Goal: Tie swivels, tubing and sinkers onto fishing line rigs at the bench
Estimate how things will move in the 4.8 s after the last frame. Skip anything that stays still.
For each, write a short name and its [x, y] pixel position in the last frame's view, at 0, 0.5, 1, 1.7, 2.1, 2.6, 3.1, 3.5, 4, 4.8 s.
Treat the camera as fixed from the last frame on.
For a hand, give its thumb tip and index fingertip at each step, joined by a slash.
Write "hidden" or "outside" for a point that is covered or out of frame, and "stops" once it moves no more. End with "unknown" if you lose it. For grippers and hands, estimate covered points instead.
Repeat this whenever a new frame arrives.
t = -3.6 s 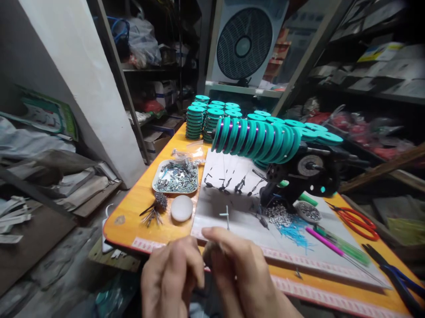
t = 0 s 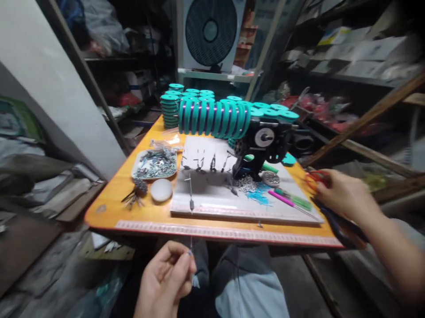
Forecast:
red-handled scissors: [317, 178] [224, 292] [210, 294] [244, 279] [305, 185] [307, 188] stops
fishing line rig with sinker and tubing: [192, 205] [188, 207] [176, 209] [182, 209] [172, 209] [186, 209] [191, 210] [177, 200] [172, 194] [176, 226]
left hand: [197, 249]/[191, 259] [192, 250]/[192, 262] [185, 252]/[189, 264] [191, 252]/[193, 263] [186, 252]/[187, 261] [182, 263]/[186, 257] [160, 210]/[170, 203] [178, 203]/[186, 201] [177, 203]/[180, 203] [177, 213]/[188, 238]
right hand: [312, 175]/[312, 174] [221, 293]/[209, 258] [211, 290]/[198, 261] [244, 271]/[237, 246] [310, 183]/[307, 184] [191, 232]/[182, 228] [185, 243]/[181, 256] [173, 262]/[163, 259] [207, 238]/[197, 232] [169, 175]/[172, 190]

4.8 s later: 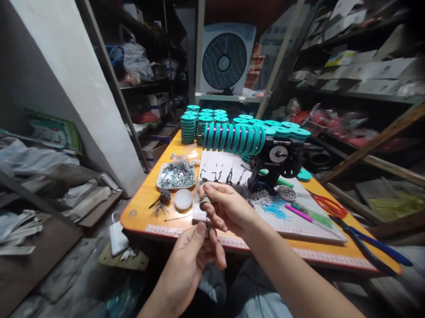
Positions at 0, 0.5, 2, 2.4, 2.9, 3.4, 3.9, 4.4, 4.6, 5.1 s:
fishing line rig with sinker and tubing: [207, 228] [207, 277] [202, 262] [207, 247] [207, 202] [206, 214] [202, 242] [197, 250] [195, 234] [196, 235]
left hand: [206, 218]/[217, 240] [202, 256]/[216, 289] [203, 281]/outside [192, 205]/[202, 200] [211, 194]/[214, 210] [210, 205]/[217, 224] [205, 222]/[217, 238] [197, 238]/[212, 253] [197, 228]/[210, 240] [199, 231]/[206, 256]
right hand: [202, 184]/[202, 197] [205, 188]/[207, 197] [201, 273]/[197, 254] [212, 257]/[208, 250] [208, 162]/[209, 177] [205, 159]/[218, 176] [206, 161]/[217, 178] stops

